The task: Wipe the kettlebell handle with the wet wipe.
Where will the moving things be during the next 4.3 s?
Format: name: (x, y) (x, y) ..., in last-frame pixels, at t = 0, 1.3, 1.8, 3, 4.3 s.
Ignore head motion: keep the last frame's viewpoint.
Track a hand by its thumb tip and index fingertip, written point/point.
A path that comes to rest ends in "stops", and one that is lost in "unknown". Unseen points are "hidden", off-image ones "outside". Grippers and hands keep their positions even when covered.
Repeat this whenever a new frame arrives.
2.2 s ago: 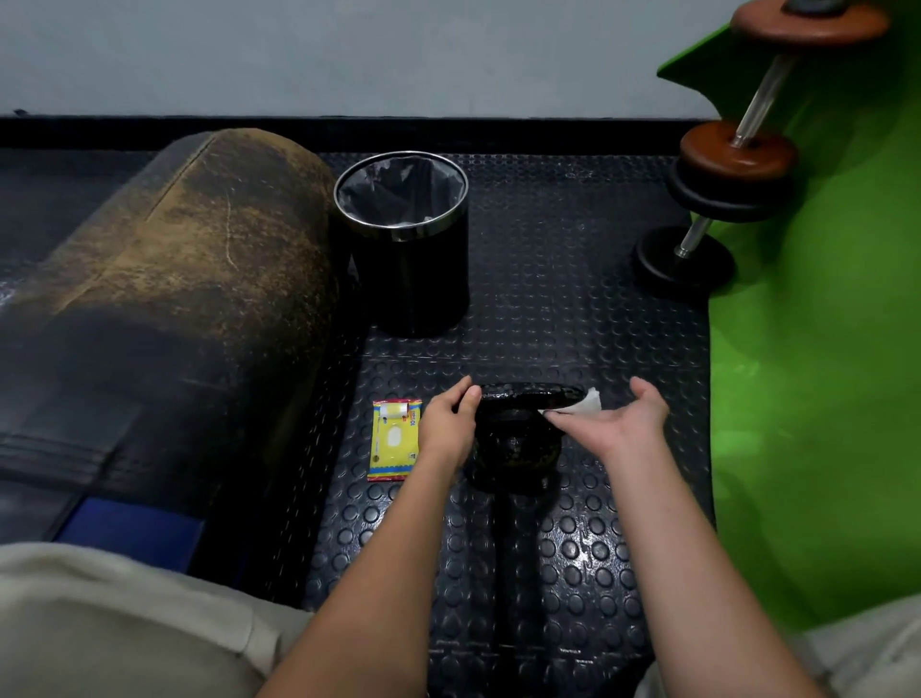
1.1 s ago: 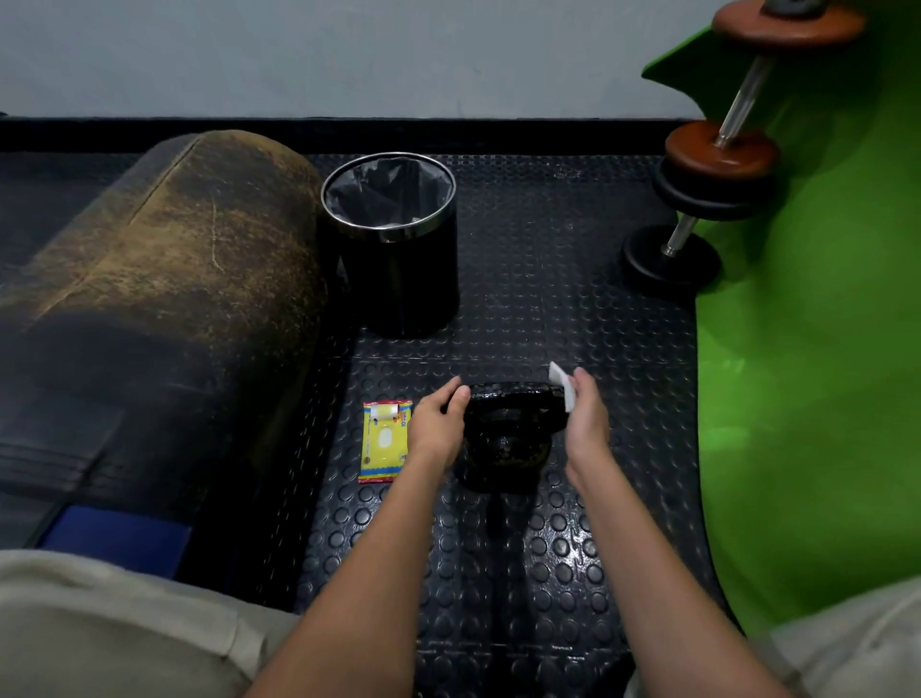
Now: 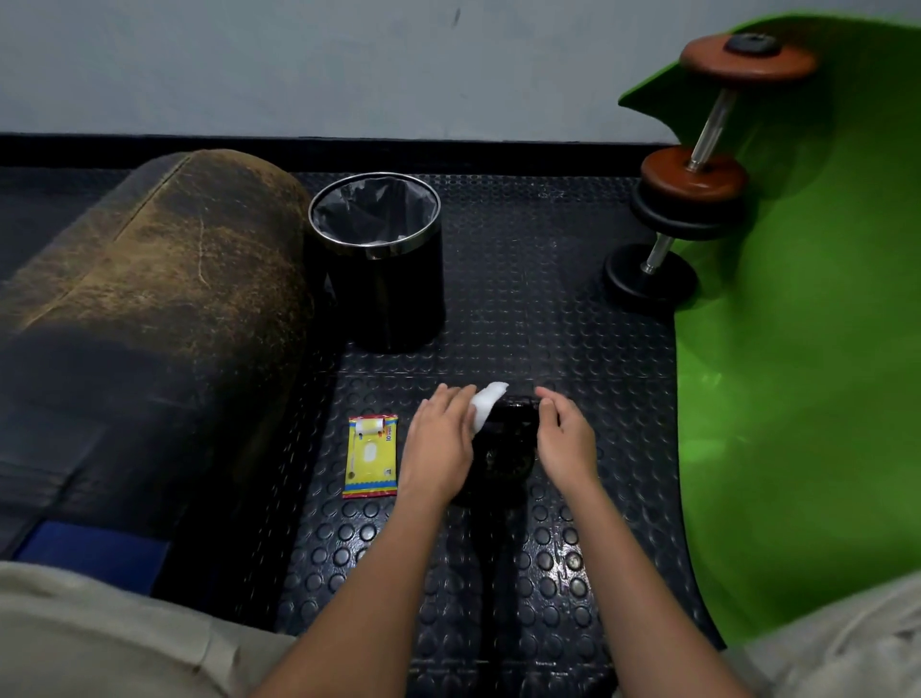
white wet wipe: (485, 403) (485, 405) (476, 399) (485, 409) (536, 408)
left hand: (464, 405)/(468, 385) (466, 399)/(470, 392) (458, 397)/(461, 399) (444, 391)/(450, 396) (445, 394)/(451, 393)
right hand: (549, 399)/(535, 388) (546, 400)/(543, 386) (547, 400)/(545, 388) (488, 396)/(486, 382) (554, 377)/(524, 404)

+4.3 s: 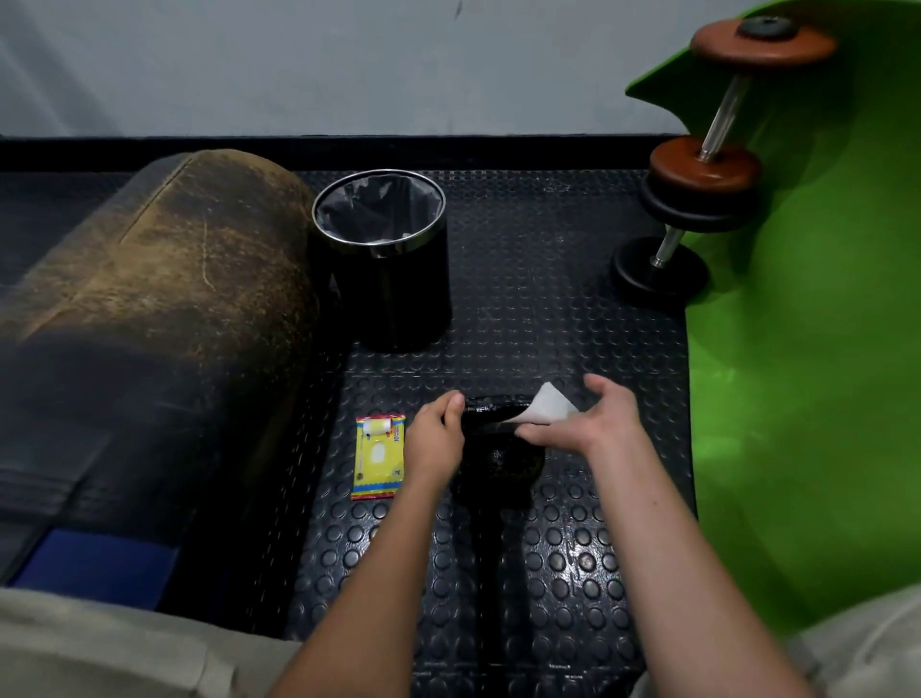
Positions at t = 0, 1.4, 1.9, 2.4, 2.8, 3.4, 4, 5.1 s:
right hand: (565, 375)/(534, 403) (565, 371)/(544, 393) (578, 382)/(552, 406) (570, 366)/(521, 392) (564, 389)/(554, 402) (559, 386)/(540, 395) (559, 390)/(538, 397) (571, 402)/(550, 400)

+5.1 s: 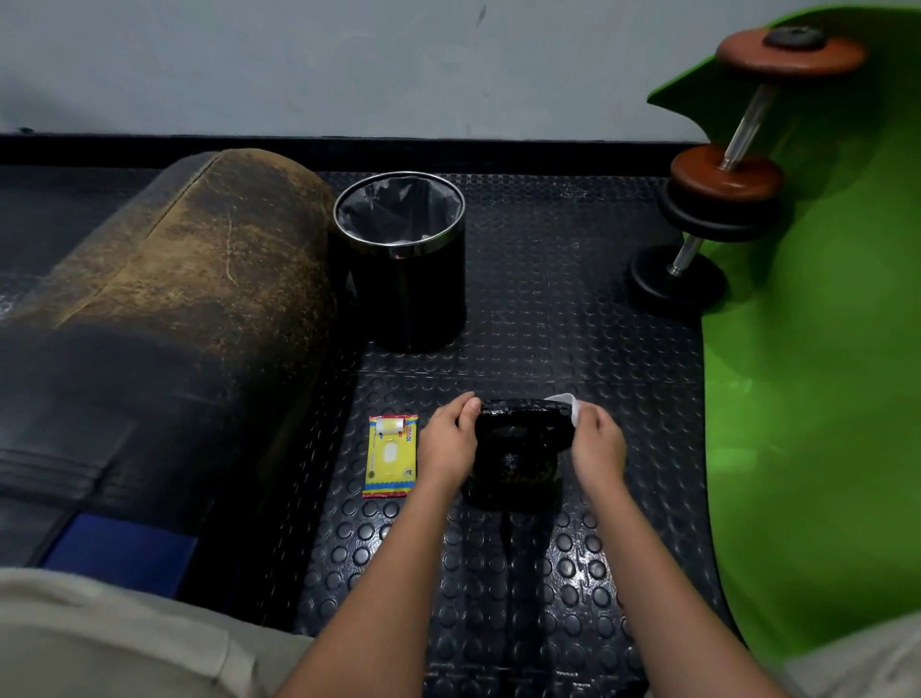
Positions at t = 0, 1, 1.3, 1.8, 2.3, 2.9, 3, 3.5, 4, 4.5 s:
white wet wipe: (568, 406) (557, 403) (545, 412) (549, 416) (537, 413) (546, 411) (557, 409) (563, 407) (556, 409) (531, 414)
right hand: (587, 408)/(565, 406) (570, 392)/(554, 406) (560, 398)/(539, 402) (569, 411)/(556, 397) (552, 403)/(540, 394) (564, 399)/(550, 395) (574, 401)/(557, 398) (583, 403)/(565, 404) (573, 401)/(556, 398) (544, 397)/(529, 399)

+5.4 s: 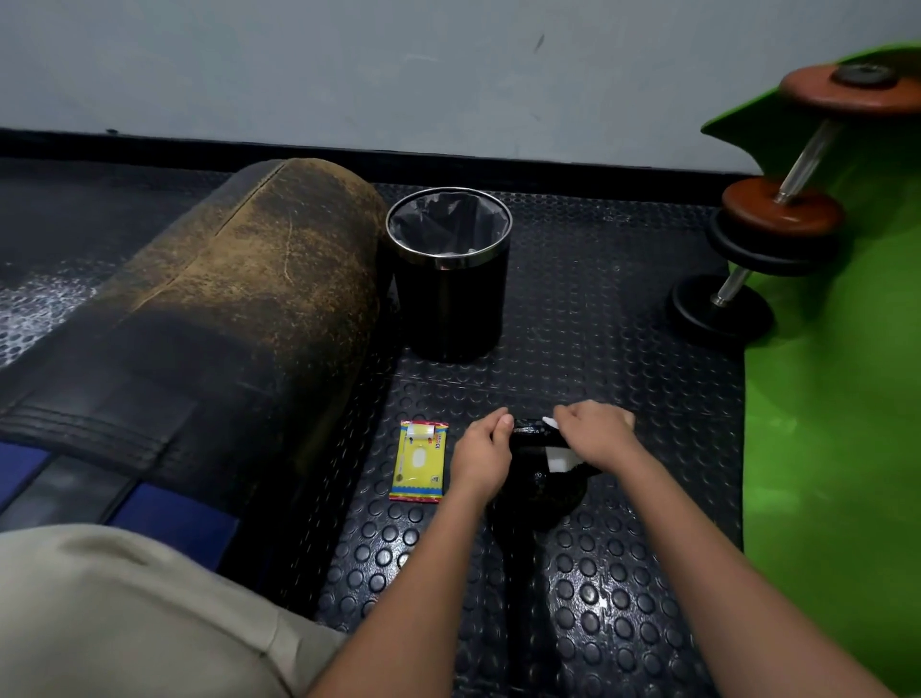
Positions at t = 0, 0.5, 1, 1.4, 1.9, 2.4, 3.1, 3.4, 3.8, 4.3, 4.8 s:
white wet wipe: (561, 453) (574, 427) (548, 422) (548, 432) hidden hidden hidden (563, 429) (536, 420) (534, 424) (588, 434)
left hand: (506, 413)/(505, 406) (505, 413)/(505, 406) (528, 406)/(517, 389) (543, 411)/(543, 409) (570, 408)/(555, 427) (553, 404)/(538, 426) (534, 402)/(530, 426) (553, 412)/(551, 425) (524, 400)/(523, 431) (519, 411)/(522, 436) (583, 433)/(570, 438)
right hand: (568, 402)/(575, 438) (592, 407)/(578, 440) (597, 414)/(592, 386) (613, 424)/(593, 425) (616, 425)/(595, 426) (609, 418)/(607, 415) (609, 415)/(608, 412) (610, 414)/(608, 413) (610, 418)/(609, 413) (614, 420)/(613, 415) (616, 422)/(608, 425)

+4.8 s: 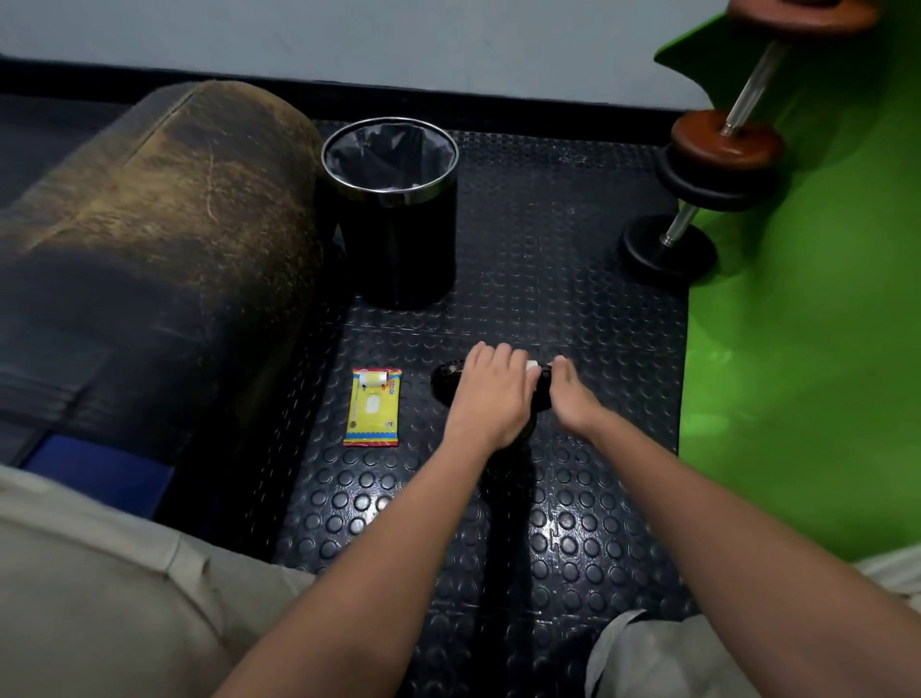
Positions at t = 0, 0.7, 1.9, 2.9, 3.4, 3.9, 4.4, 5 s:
white wet wipe: (532, 367) (526, 366) (474, 359) (513, 355) (490, 356) (468, 357) (521, 363) (482, 358)
left hand: (527, 366)/(517, 373) (511, 356)/(504, 369) (458, 342)/(466, 367) (502, 350)/(500, 362) (483, 335)/(474, 361) (452, 339)/(458, 373) (510, 351)/(508, 359) (500, 338)/(485, 363)

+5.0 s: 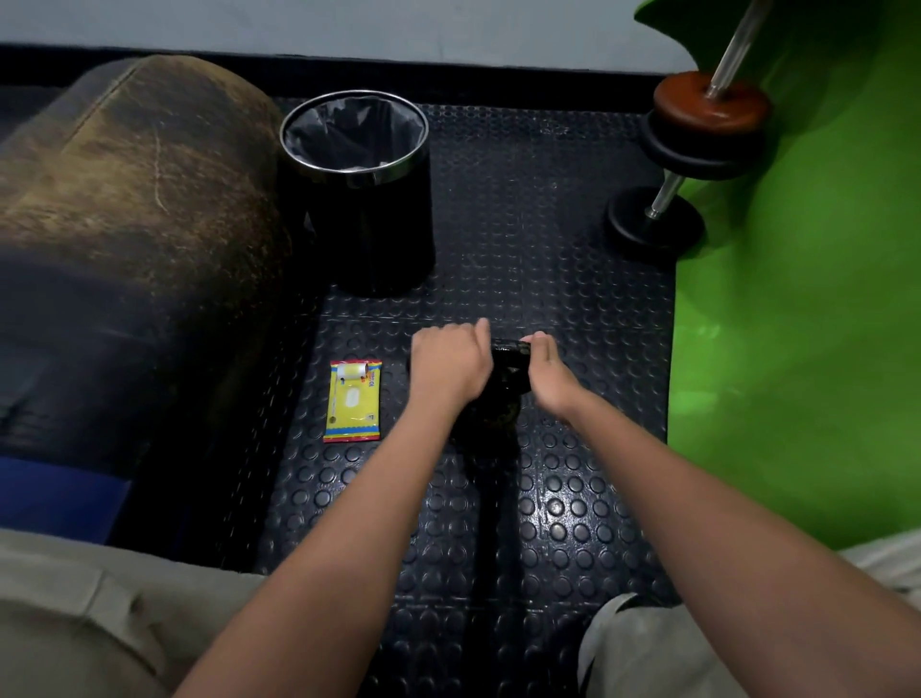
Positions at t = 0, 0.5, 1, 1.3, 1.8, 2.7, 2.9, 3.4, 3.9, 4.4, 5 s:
white wet wipe: (460, 347) (428, 344) (490, 344) (427, 348) (447, 346) (484, 342) (511, 341) (498, 344) (452, 338) (474, 344) (504, 344)
left hand: (478, 325)/(465, 351) (413, 337)/(435, 348) (489, 343)/(481, 355) (413, 338)/(430, 342) (469, 323)/(459, 350) (461, 331)/(458, 345) (505, 345)/(497, 353) (475, 334)/(476, 356) (431, 337)/(441, 364) (453, 343)/(461, 351) (487, 338)/(488, 349)

